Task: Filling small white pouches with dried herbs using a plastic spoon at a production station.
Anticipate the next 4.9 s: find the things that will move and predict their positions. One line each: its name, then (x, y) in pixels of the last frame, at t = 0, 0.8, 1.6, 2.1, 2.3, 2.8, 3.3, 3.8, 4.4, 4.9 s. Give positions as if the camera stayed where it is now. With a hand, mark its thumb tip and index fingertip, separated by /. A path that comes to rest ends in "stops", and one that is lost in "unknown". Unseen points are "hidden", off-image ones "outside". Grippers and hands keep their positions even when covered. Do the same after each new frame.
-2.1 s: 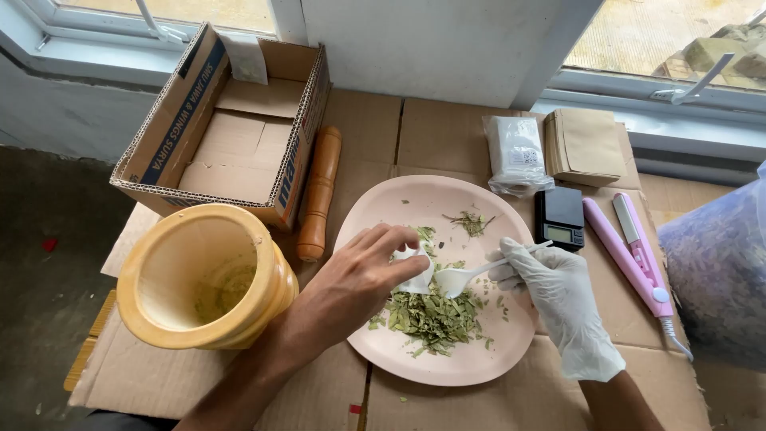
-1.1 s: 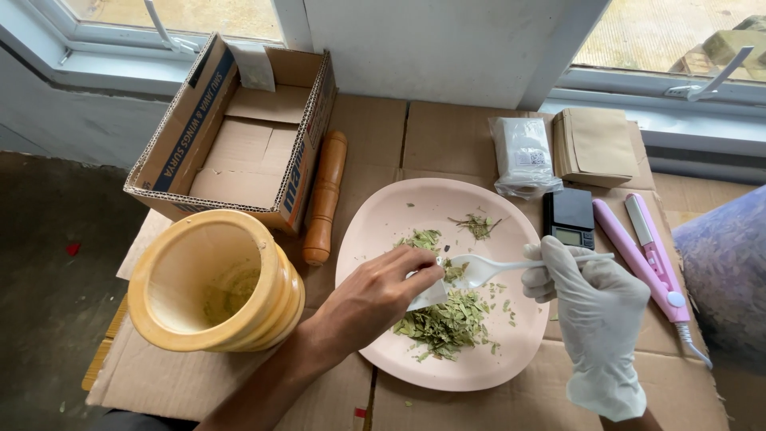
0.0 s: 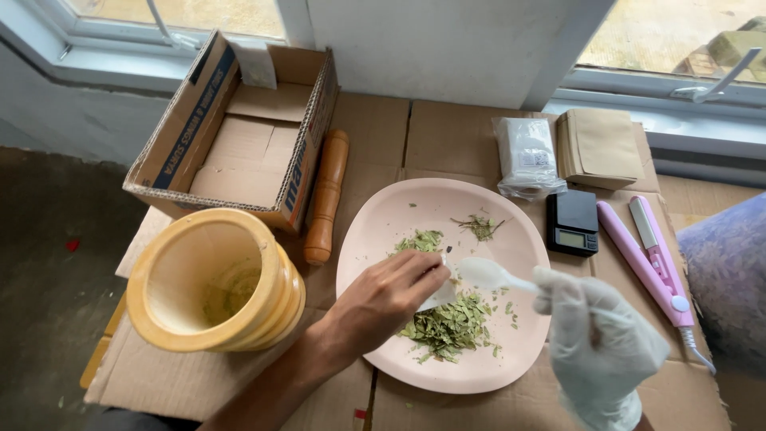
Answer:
white plastic spoon: (505, 280) (513, 271) (506, 273) (504, 274) (504, 273) (509, 264) (529, 258) (535, 263) (529, 271) (515, 284)
small white pouch: (438, 293) (435, 296) (442, 298) (443, 300) (448, 297) (441, 292) (439, 289) (444, 286) (444, 289) (447, 309)
left hand: (424, 286)/(446, 272) (422, 280)/(445, 271) (424, 282)/(450, 280) (430, 280)/(449, 283) (451, 289)/(459, 275) (437, 262)/(441, 273) (436, 262)/(438, 271) (436, 269)/(441, 265) (437, 270)/(439, 271) (446, 288)/(451, 291)
right hand: (564, 283)/(555, 277) (572, 252)/(540, 253) (550, 247)/(522, 255) (545, 251)/(517, 258) (543, 251)/(512, 259) (568, 244)/(536, 248) (595, 245)/(583, 246) (596, 234)/(587, 264) (583, 242)/(575, 265) (558, 253)/(559, 261)

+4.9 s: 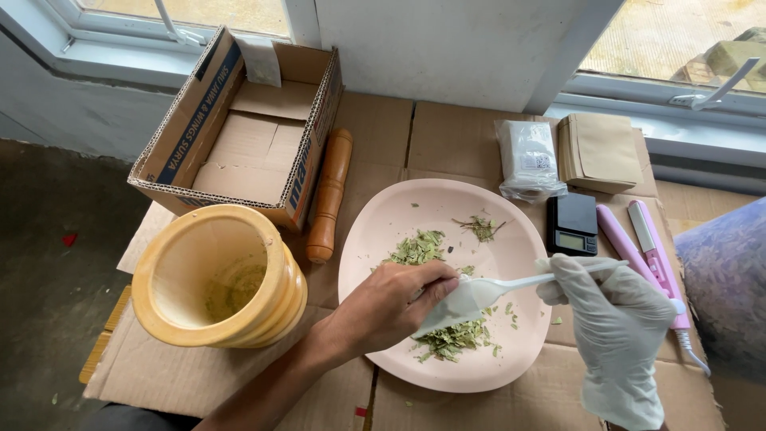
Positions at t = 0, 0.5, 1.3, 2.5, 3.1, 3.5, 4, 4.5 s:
white plastic spoon: (517, 284) (511, 293) (518, 283) (505, 267) (506, 268) (503, 269) (501, 255) (509, 247)
small white pouch: (450, 306) (452, 317) (449, 312) (443, 289) (441, 290) (441, 291) (430, 254) (423, 249)
left hand: (450, 286)/(454, 289) (457, 292)/(455, 304) (452, 285)/(451, 298) (458, 277)/(461, 274) (455, 279)/(462, 269) (458, 281)/(463, 269) (426, 240)/(430, 229) (439, 253)/(428, 222)
right hand: (560, 253)/(561, 262) (545, 258)/(537, 263) (560, 247)/(539, 265) (546, 234)/(541, 250) (557, 232)/(540, 251) (540, 240)/(526, 255) (533, 242)/(532, 244) (554, 238)/(563, 253)

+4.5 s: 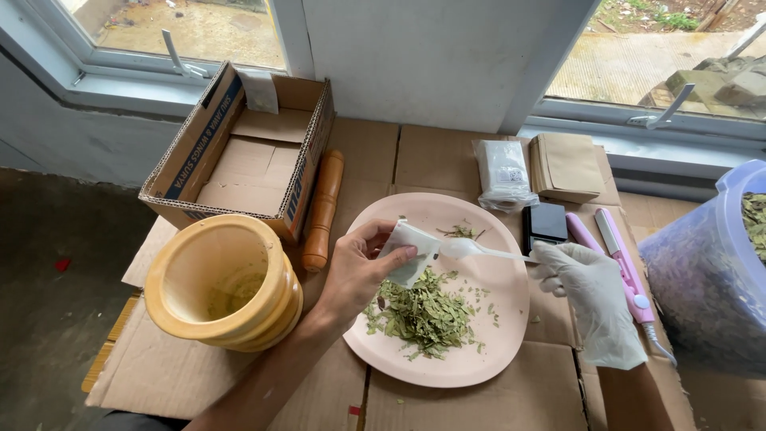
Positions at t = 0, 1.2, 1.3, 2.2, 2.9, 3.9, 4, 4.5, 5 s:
white plastic spoon: (488, 251) (472, 248) (472, 248) hidden hidden (494, 248) (495, 250) (532, 250) (505, 273)
small white pouch: (408, 253) (448, 271) (450, 270) (447, 268) (454, 264) (427, 256) (424, 257) (429, 265) (440, 285)
left hand: (423, 255)/(412, 228) (433, 272)/(436, 259) (437, 275)/(441, 263) (436, 264)/(431, 263) (443, 277)/(443, 252) (433, 277)/(429, 237) (430, 278)/(428, 238) (436, 286)/(433, 245) (441, 309)/(453, 262)
right hand: (528, 241)/(537, 255) (469, 287)/(473, 267) (468, 289)/(471, 268) (472, 283)/(470, 268) (476, 279)/(474, 273) (528, 270)/(507, 263) (523, 275)/(510, 269) (583, 228)/(578, 240) (560, 239)/(538, 245)

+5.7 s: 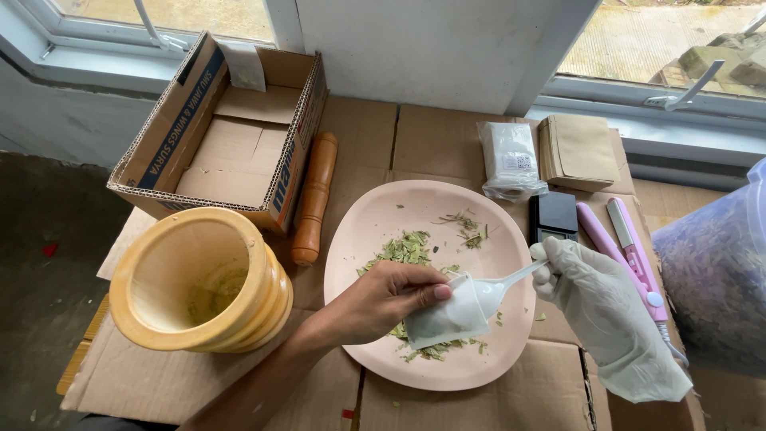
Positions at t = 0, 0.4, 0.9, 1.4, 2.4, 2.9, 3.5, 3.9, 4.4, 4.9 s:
left hand: (448, 293)/(454, 306) (448, 294)/(438, 315) (453, 314)/(434, 325) (448, 297)/(430, 321) (444, 292)/(406, 310) (441, 287)/(411, 307) (451, 302)/(411, 318) (447, 295)/(422, 322) (451, 299)/(413, 316) (451, 300)/(412, 316)
right hand: (553, 242)/(537, 260) (544, 249)/(523, 266) (558, 246)/(536, 262) (552, 244)/(527, 259) (570, 241)/(550, 244) (562, 240)/(536, 253) (557, 246)/(529, 259) (576, 236)/(558, 247) (560, 243)/(533, 267) (573, 243)/(542, 255)

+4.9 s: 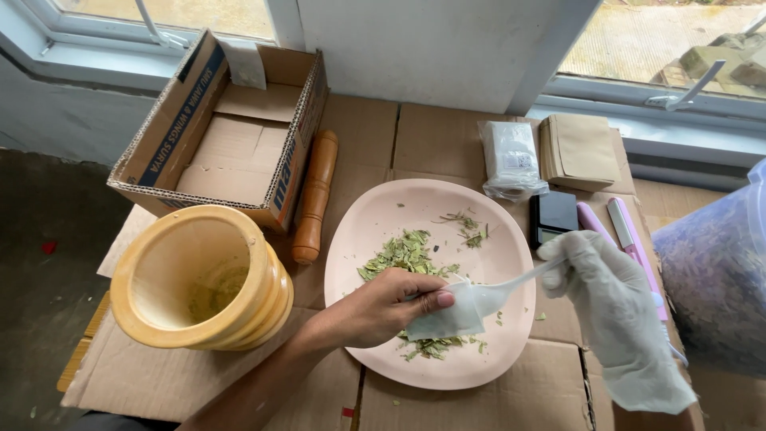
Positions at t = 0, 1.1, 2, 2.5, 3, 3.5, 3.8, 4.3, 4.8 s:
white plastic spoon: (510, 285) (499, 294) (502, 303) (509, 281) (503, 283) (507, 274) (502, 281) (501, 285) (501, 287)
small white pouch: (448, 312) (443, 323) (438, 323) (431, 308) stops
left hand: (453, 298)/(413, 313) (460, 323)/(428, 330) (456, 302)/(447, 323) (449, 286)/(446, 307) (457, 308)/(419, 315) (457, 314)/(442, 316) (455, 305)/(426, 313) (456, 306)/(460, 312) (454, 306)/(466, 294)
right hand: (576, 242)/(544, 253) (547, 250)/(516, 267) (542, 290)/(522, 297) (559, 253)/(539, 269) (541, 254)/(520, 271) (550, 248)/(530, 265) (540, 252)/(524, 276) (544, 253)/(522, 274) (545, 255)/(517, 265)

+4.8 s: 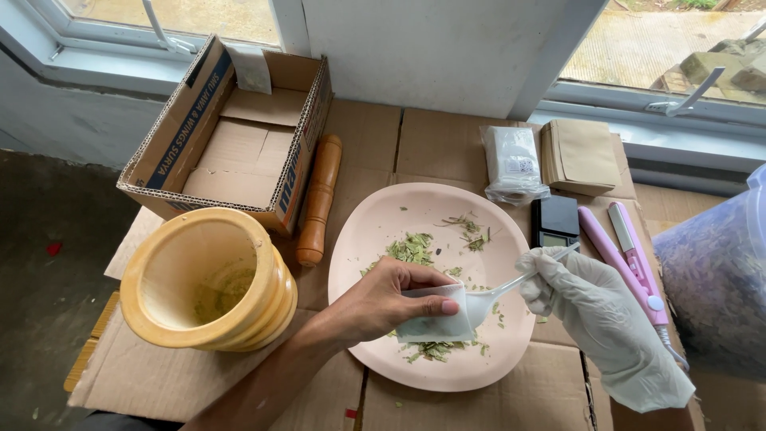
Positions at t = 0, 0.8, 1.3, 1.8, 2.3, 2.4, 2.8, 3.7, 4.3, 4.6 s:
white plastic spoon: (503, 290) (521, 262) (517, 265) (506, 278) (501, 280) (498, 283) (485, 291) (480, 292) (481, 296) (493, 290)
small white pouch: (436, 314) (418, 273) (418, 269) (428, 281) (427, 288) (429, 292) (431, 299) stops
left hand: (456, 308)/(467, 296) (435, 264)/(431, 257) (432, 261)/(432, 252) (443, 273)/(449, 270) (446, 301)/(452, 269) (451, 303)/(459, 284) (454, 300)/(461, 297) (453, 297)/(459, 302) (454, 298)/(462, 300) (452, 288)/(457, 297)
right hand: (546, 258)/(518, 267) (583, 253)/(542, 257) (576, 255)/(544, 257) (558, 268)/(525, 269) (550, 266)/(520, 268) (549, 270)/(518, 274) (527, 279)/(500, 281) (521, 292)/(497, 287) (523, 290)/(497, 291) (537, 287)/(512, 285)

